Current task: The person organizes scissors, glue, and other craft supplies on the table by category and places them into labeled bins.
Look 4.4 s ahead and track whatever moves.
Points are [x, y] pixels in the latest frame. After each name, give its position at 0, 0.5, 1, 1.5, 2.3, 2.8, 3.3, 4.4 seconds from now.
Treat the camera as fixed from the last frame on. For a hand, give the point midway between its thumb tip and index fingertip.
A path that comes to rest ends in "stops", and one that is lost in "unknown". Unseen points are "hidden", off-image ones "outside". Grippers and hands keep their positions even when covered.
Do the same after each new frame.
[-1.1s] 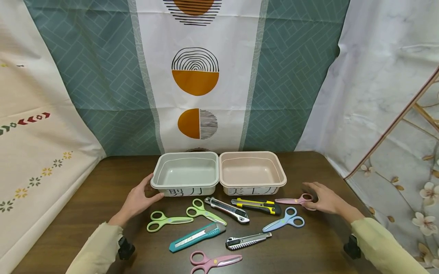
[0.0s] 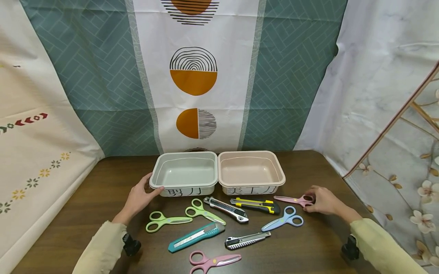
pink scissors: [296, 200] [300, 199] [308, 191] [309, 175] [284, 162] [266, 161] [248, 161] [217, 163]
right hand: [303, 204] [308, 203] [316, 194] [319, 179] [293, 165] [274, 163] [255, 163] [225, 164]

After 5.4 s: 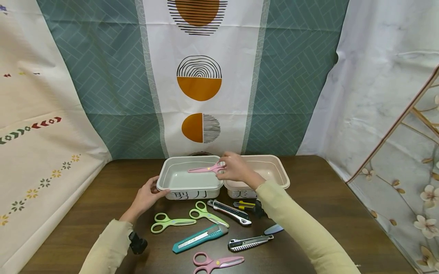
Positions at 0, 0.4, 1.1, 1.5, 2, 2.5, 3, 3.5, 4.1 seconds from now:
pink scissors: [209, 169] [207, 173] [204, 176] [206, 178] [204, 179] [198, 185] stops
right hand: [216, 170] [213, 173] [208, 175] [209, 178] [207, 178] [203, 174] [209, 172] [223, 172] [239, 178]

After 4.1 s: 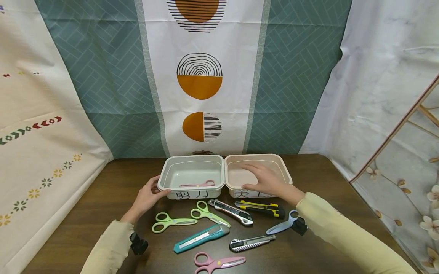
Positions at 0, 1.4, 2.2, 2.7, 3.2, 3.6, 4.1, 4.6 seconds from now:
blue scissors: [288, 223] [288, 223] [288, 225] [287, 224] [282, 218] [270, 201] [251, 190] [236, 182]
right hand: [240, 177] [284, 209] [293, 223] [294, 225] [290, 218] [277, 202] [258, 189] [243, 181]

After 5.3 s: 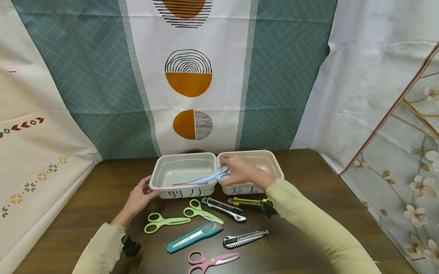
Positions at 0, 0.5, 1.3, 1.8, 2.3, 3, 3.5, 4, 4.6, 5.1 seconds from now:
blue scissors: [212, 177] [204, 173] [201, 171] [201, 174] [201, 175] [190, 183] stops
right hand: [219, 175] [211, 170] [206, 169] [205, 172] [201, 174] [196, 174] [211, 175] [221, 190] [217, 218] [210, 237]

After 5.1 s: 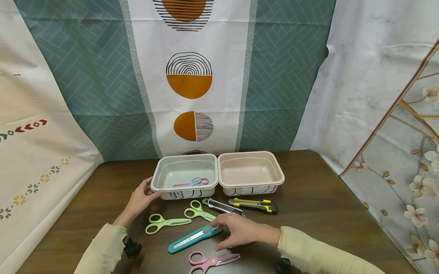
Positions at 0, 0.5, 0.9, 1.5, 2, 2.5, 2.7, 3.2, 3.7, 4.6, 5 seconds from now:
pink scissors: [212, 262] [212, 262] [212, 262] [210, 261] [209, 261] [208, 263] [206, 262] [206, 257] [200, 238] [196, 199] [198, 187]
right hand: [211, 238] [206, 251] [206, 257] [207, 262] [206, 263] [205, 264] [204, 264] [203, 259] [199, 239] [194, 200] [195, 188]

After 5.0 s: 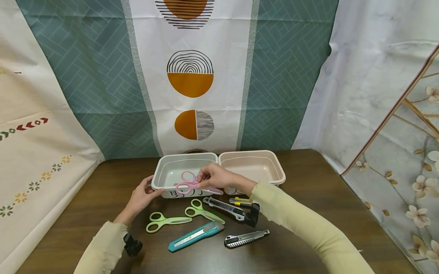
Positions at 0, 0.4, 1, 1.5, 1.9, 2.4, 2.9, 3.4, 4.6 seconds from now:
pink scissors: [198, 186] [196, 179] [192, 167] [191, 167] [192, 167] [193, 174] [193, 178] [193, 179] [188, 185]
right hand: [196, 187] [194, 180] [190, 169] [189, 168] [190, 167] [190, 175] [191, 178] [190, 179] [199, 180]

